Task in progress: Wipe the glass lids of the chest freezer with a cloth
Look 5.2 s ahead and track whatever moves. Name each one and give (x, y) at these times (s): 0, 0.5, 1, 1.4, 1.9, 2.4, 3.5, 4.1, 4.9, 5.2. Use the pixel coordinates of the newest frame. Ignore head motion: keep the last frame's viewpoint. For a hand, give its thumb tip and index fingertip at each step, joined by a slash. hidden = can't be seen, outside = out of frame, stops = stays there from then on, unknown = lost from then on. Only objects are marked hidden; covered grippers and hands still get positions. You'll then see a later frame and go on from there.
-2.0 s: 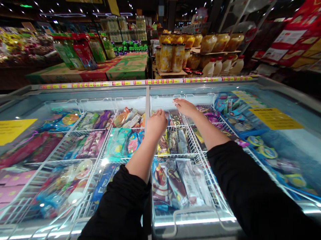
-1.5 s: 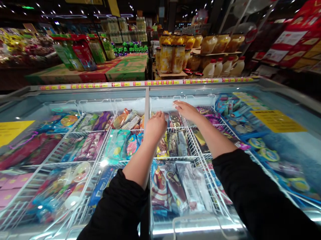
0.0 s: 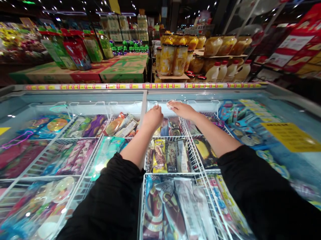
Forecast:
small white cloth: (170, 105) (170, 100) (171, 98) (172, 99) (167, 99) (165, 95) (160, 95) (154, 94) (156, 97) (152, 94)
left hand: (159, 113)/(161, 109) (159, 113)/(162, 110) (161, 112)/(163, 108) (161, 112)/(163, 107) (161, 112)/(162, 107) (161, 112)/(162, 107) (155, 111)/(156, 107) (155, 111)/(156, 109) (146, 109)/(149, 105) (144, 110)/(149, 105)
right hand: (173, 108)/(167, 104) (171, 104)/(165, 100) (172, 100)/(167, 97) (173, 101)/(168, 98) (168, 100)/(163, 98) (166, 96)/(163, 93) (162, 96)/(159, 94) (156, 95)/(153, 93) (157, 98)/(152, 96) (154, 96)/(150, 93)

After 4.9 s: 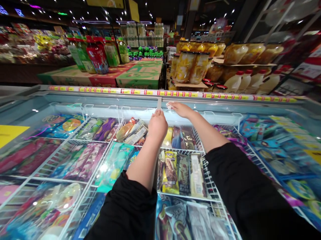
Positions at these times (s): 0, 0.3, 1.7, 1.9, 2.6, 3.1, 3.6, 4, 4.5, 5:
small white cloth: (170, 105) (166, 102) (172, 110) (172, 107) (168, 108) (173, 110) (178, 114) (169, 117) (167, 113) (169, 112)
left hand: (161, 119)/(163, 114) (158, 119)/(163, 115) (158, 119)/(163, 114) (159, 119)/(163, 113) (158, 118)/(162, 113) (159, 119)/(163, 114) (159, 120)/(163, 115) (158, 137)/(158, 126) stops
right hand: (171, 107)/(166, 103) (168, 104)/(163, 101) (177, 114)/(167, 110) (176, 111)/(168, 106) (172, 112)/(163, 108) (179, 114)/(168, 110) (183, 119)/(172, 114) (174, 122)/(163, 118) (169, 117)/(161, 113) (172, 117)/(164, 111)

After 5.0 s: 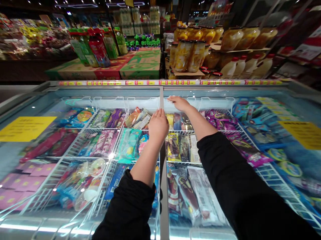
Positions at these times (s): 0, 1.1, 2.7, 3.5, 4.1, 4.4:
small white cloth: (171, 99) (178, 101) (169, 105) (172, 112) (168, 109) (179, 111)
left hand: (164, 118)/(164, 110) (164, 117)/(163, 110) (163, 116)/(166, 114) (164, 118)/(168, 118) (164, 119)/(166, 118) (165, 121)/(166, 116)
right hand: (173, 103)/(166, 99) (181, 106)/(174, 102) (173, 110)/(164, 106) (180, 116)/(167, 112) (176, 115)/(163, 110) (185, 116)/(173, 110)

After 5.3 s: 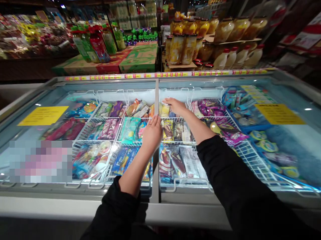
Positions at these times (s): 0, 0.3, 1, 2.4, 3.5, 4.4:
small white cloth: (165, 102) (174, 105) (166, 103) (162, 107) (176, 105) (169, 101)
right hand: (173, 106)/(162, 102) (180, 108)/(169, 104) (172, 106)/(162, 102) (167, 112)/(157, 108) (180, 109)/(172, 103) (171, 105)/(164, 100)

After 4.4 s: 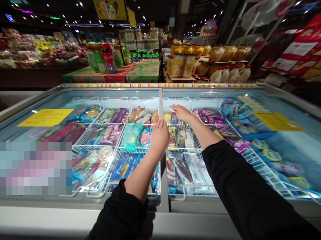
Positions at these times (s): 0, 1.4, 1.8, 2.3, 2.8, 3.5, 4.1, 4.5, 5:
small white cloth: (172, 108) (173, 130) (174, 123) (179, 125) (177, 137) (177, 131) (175, 133) (177, 144) (173, 146)
left hand: (165, 129)/(166, 121) (164, 144)/(165, 134) (163, 145)/(166, 134) (163, 144)/(166, 133) (163, 145)/(167, 132) (163, 145)/(167, 132) (162, 145)/(167, 132) (161, 145)/(166, 134) (161, 147)/(166, 135)
right hand: (175, 112)/(167, 107) (183, 135)/(169, 131) (181, 129)/(168, 123) (185, 130)/(173, 125) (187, 141)/(173, 139) (183, 137)/(171, 131) (183, 138)/(169, 134) (187, 149)/(171, 148) (182, 153)/(167, 150)

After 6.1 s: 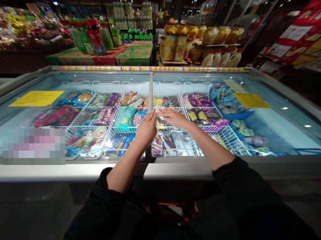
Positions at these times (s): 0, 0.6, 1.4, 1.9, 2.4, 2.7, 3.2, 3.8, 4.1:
small white cloth: (160, 112) (169, 105) (172, 106) (171, 107) (174, 109) (178, 121) (173, 119) (170, 118) (179, 122)
left hand: (151, 124)/(158, 112) (158, 121)/(162, 110) (154, 122)/(158, 112) (155, 122)/(160, 113) (156, 123)/(161, 114) (156, 125)/(162, 116) (156, 125)/(161, 116) (155, 124)/(161, 116) (155, 130)/(160, 120)
right hand: (166, 117)/(154, 114) (173, 109)/(163, 104) (178, 110)/(168, 106) (176, 112)/(166, 108) (180, 113)/(169, 109) (185, 128)/(173, 124) (180, 125)/(168, 121) (175, 124)/(163, 119) (185, 129)/(174, 124)

